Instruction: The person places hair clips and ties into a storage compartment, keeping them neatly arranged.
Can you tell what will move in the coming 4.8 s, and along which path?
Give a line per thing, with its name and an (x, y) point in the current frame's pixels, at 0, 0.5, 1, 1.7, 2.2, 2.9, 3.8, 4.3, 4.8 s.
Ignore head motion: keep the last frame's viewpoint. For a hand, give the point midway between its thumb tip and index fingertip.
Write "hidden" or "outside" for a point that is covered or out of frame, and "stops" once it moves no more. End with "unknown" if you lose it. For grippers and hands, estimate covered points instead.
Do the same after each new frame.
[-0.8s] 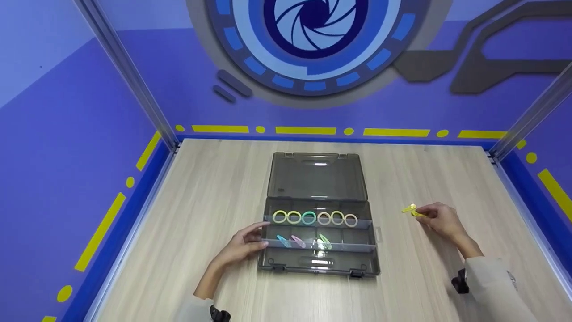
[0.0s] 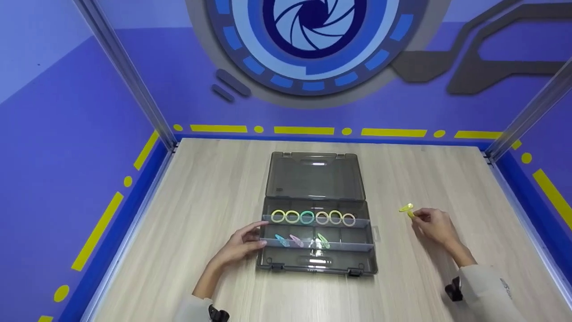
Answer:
yellow snap hair clip: (411, 215) (409, 212) (408, 217) (401, 212) (399, 209) (400, 209) (371, 212) (347, 226) (337, 234)
right hand: (415, 220) (411, 214) (411, 217) (412, 226) (406, 218) (403, 214) (374, 215) (352, 229) (341, 239)

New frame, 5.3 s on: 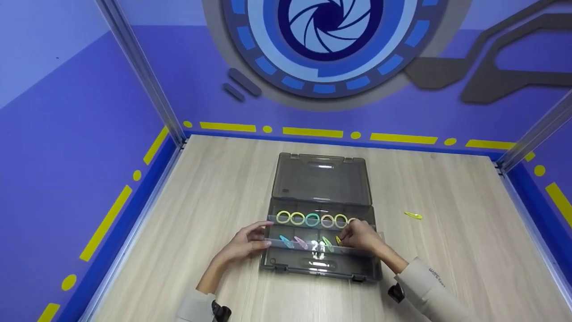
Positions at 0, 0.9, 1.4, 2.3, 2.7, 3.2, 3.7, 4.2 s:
right hand: (344, 246) (353, 234) (410, 214) (417, 223) (420, 220) (421, 228) (416, 224) (412, 221)

